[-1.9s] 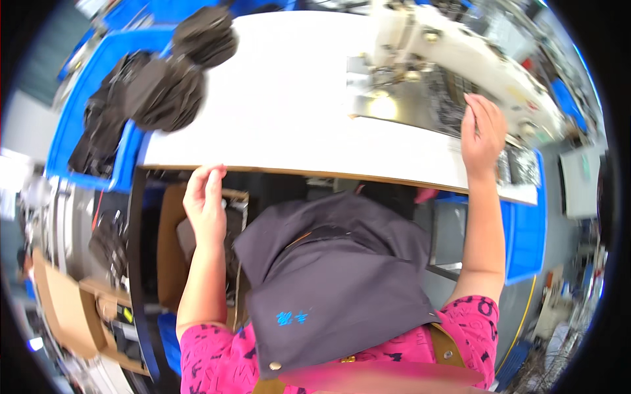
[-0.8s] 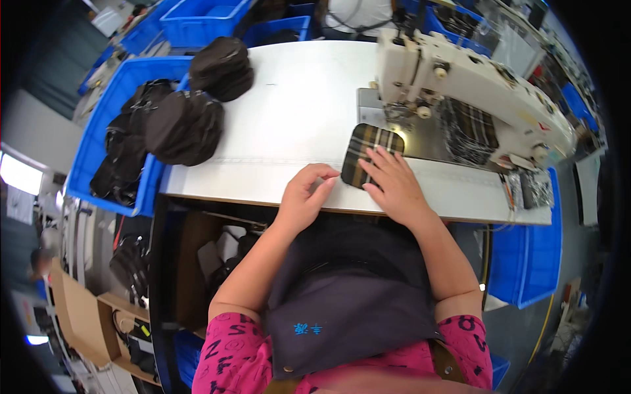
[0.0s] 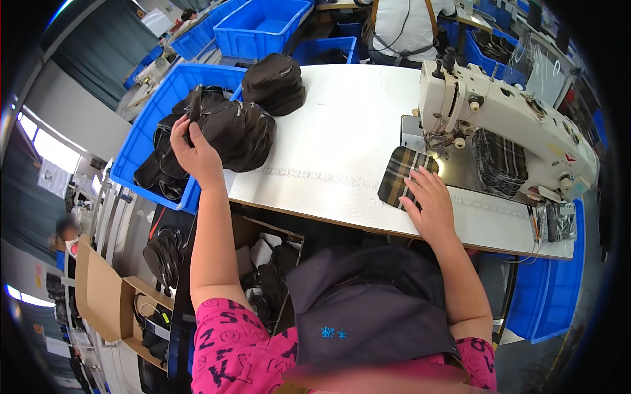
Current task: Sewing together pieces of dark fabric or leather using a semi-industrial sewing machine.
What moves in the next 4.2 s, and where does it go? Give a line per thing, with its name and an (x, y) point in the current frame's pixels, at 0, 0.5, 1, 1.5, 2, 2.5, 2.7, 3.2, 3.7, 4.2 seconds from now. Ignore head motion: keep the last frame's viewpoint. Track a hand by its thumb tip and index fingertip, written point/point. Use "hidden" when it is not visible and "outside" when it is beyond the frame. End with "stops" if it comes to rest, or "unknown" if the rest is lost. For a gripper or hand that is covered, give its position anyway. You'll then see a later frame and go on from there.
dark zippered pouch piece: (200, 108) (373, 209) (384, 262) (400, 264) (409, 260) (404, 249) (396, 245) (394, 224) (399, 224) (405, 255)
left hand: (199, 123)/(196, 119) (385, 253)/(386, 247) (396, 252)/(386, 254) (385, 250)/(383, 257) (383, 240)/(386, 244) (384, 220)/(386, 227) (401, 224)/(392, 226) (402, 196)/(394, 204) (401, 195)/(404, 198) (392, 239)/(393, 241)
right hand: (403, 201)/(410, 180) (402, 211)/(393, 193) (394, 251)/(397, 246) (428, 235)/(428, 235) (428, 221)/(427, 221) (419, 209)/(417, 219) (398, 223)/(399, 230) (410, 234)/(419, 239) (418, 239)/(422, 244) (419, 233)/(418, 247)

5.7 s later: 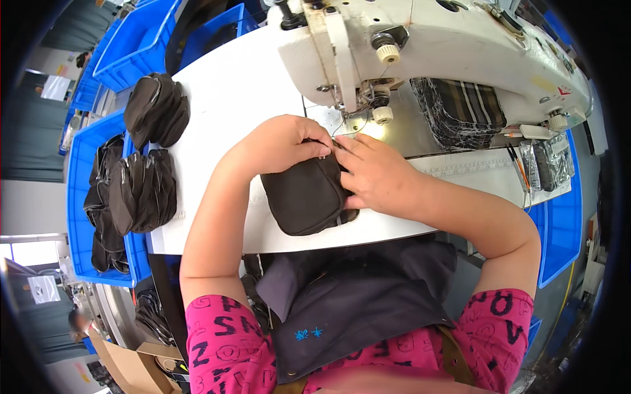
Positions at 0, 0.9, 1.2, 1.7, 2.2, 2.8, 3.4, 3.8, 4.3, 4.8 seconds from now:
plaid fabric panel: (344, 214) (334, 158) (329, 161) (336, 173) hidden hidden hidden (343, 187) (336, 182) hidden
dark zippered pouch piece: (304, 192) (304, 198) (303, 202) (304, 197) (304, 194) (305, 193) (308, 192) (313, 159) (309, 153) (304, 128)
left hand: (324, 154)/(325, 151) (322, 164)/(316, 152) (314, 168)/(304, 156) (318, 158)/(320, 153) (317, 149)/(313, 143) (318, 146)/(315, 140) (322, 141)/(316, 133) (332, 111)/(338, 95) (337, 105)/(345, 85) (339, 173)/(345, 143)
right hand: (345, 203)/(343, 174) (357, 203)/(345, 187) (356, 207)/(344, 192) (356, 209)/(344, 192) (355, 202)/(345, 187) (354, 203)/(345, 186) (359, 203)/(347, 184) (361, 183)/(350, 152) (354, 177)/(346, 147) (358, 176)/(358, 154)

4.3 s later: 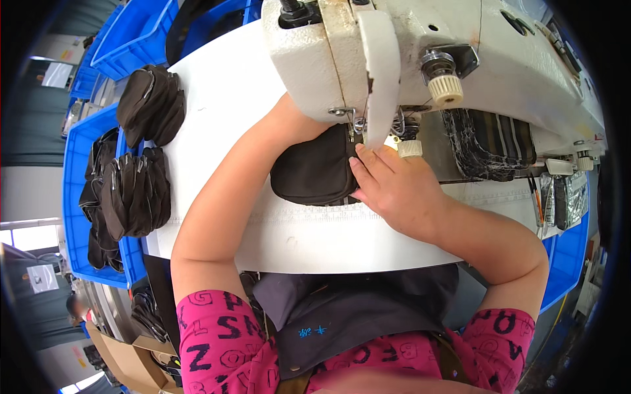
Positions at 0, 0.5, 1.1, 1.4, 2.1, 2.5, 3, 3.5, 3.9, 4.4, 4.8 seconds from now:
plaid fabric panel: (343, 201) hidden hidden hidden hidden hidden hidden hidden (344, 152) stops
dark zippered pouch piece: (315, 167) (311, 137) (309, 138) (305, 123) (308, 123) (296, 114) (298, 113) (295, 111) (307, 109) (313, 102) (311, 103)
left hand: (351, 114)/(361, 90) (347, 192)/(357, 160) (350, 186)/(360, 158) (347, 169)/(357, 144) (346, 168)/(360, 146) (338, 161)/(348, 136) (346, 154)/(351, 141) (347, 149)/(348, 139) (327, 155)/(323, 141) (331, 143)/(319, 135) (335, 135)/(322, 132)
right hand: (364, 195)/(357, 163) (368, 194)/(370, 171) (376, 193)/(376, 185) (366, 191)/(367, 170) (361, 192)/(370, 173) (358, 188)/(359, 157) (359, 191)/(362, 165) (358, 189)/(362, 163) (364, 167)/(369, 151) (360, 145)/(365, 137) (364, 141)/(369, 138)

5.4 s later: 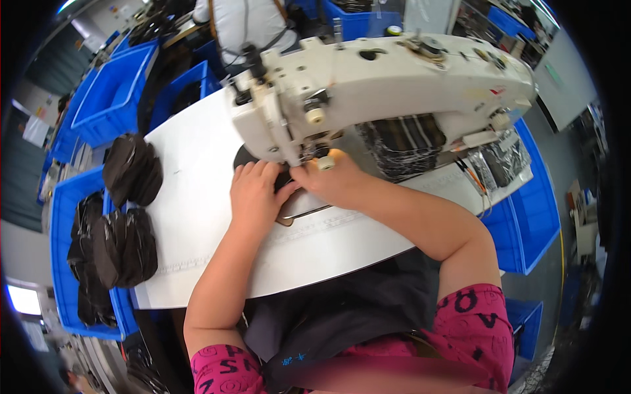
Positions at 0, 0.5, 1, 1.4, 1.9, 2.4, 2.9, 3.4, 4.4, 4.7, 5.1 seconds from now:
dark zippered pouch piece: (258, 161) (259, 171) (263, 173) (263, 165) (259, 164) (254, 163) (259, 175) (255, 174) (248, 173) (247, 169) (246, 166)
left hand: (295, 184)/(279, 173) (282, 182)/(275, 169) (276, 178)/(271, 169) (281, 183)/(284, 167) (286, 181)/(286, 167) (286, 182)/(291, 173) (281, 180)/(285, 173) (288, 187)/(290, 178) (287, 182)/(286, 173) stops
right hand: (306, 177)/(301, 168) (293, 182)/(295, 177) (295, 183)/(293, 178) (299, 178)/(298, 174) (305, 175)/(304, 173) (307, 181)/(298, 176) (319, 205)/(306, 192) (319, 209)/(317, 203) (323, 203)/(303, 188) stops

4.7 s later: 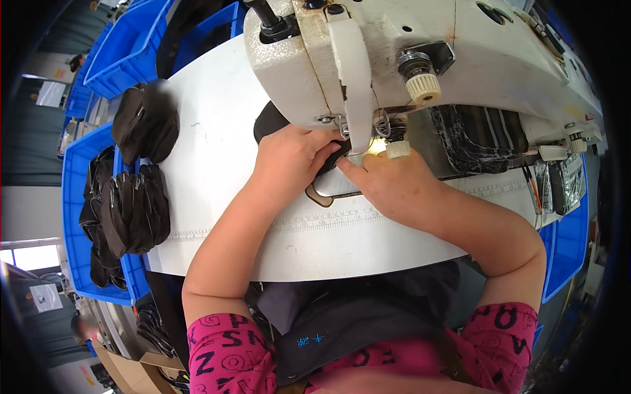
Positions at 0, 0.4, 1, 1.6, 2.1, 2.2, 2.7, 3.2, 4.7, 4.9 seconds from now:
dark zippered pouch piece: (281, 125) (280, 122) (278, 131) (285, 141) (284, 138) (279, 137) (281, 142) (285, 139) (290, 133) (293, 129)
left hand: (334, 146)/(338, 137) (334, 144)/(335, 136) (333, 151)/(330, 134) (325, 192)/(340, 156) (336, 184)/(346, 158) (337, 172)/(344, 146) (344, 166)/(337, 139) (325, 190)/(340, 155) (333, 162)/(327, 147) (339, 151)/(325, 144)
right hand: (371, 183)/(348, 163) (369, 180)/(347, 159) (375, 176)/(354, 154) (373, 191)/(358, 176) (372, 192)/(359, 172) (371, 192)/(359, 172) (378, 183)/(364, 165) (367, 203)/(356, 187) (366, 165)/(370, 159) (362, 153)/(364, 149)

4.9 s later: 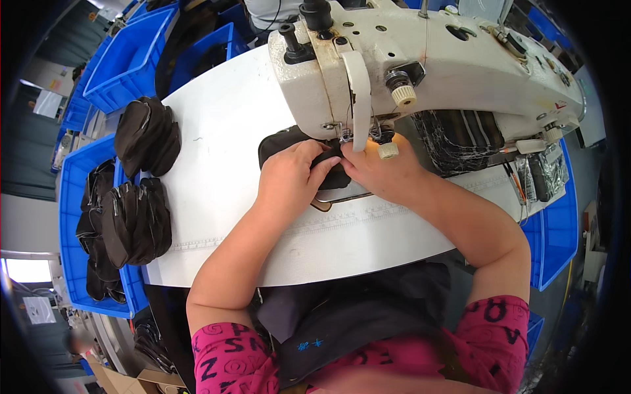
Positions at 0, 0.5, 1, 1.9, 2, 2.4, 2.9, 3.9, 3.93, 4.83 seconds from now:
left hand: (334, 161)/(321, 155) (329, 164)/(327, 147) (331, 163)/(331, 145) (319, 161)/(324, 150) (319, 161)/(323, 149) (334, 166)/(329, 148) (337, 164)/(339, 146) (337, 165)/(339, 150) (337, 165)/(339, 151) (326, 171)/(330, 161)
right hand: (354, 163)/(355, 159) (353, 159)/(359, 156) (352, 162)/(357, 157) (354, 153)/(361, 150) (355, 154)/(361, 150) (359, 158)/(363, 156) (358, 161)/(359, 157) (355, 164)/(360, 164) (355, 164)/(359, 164) (351, 202)/(347, 188)

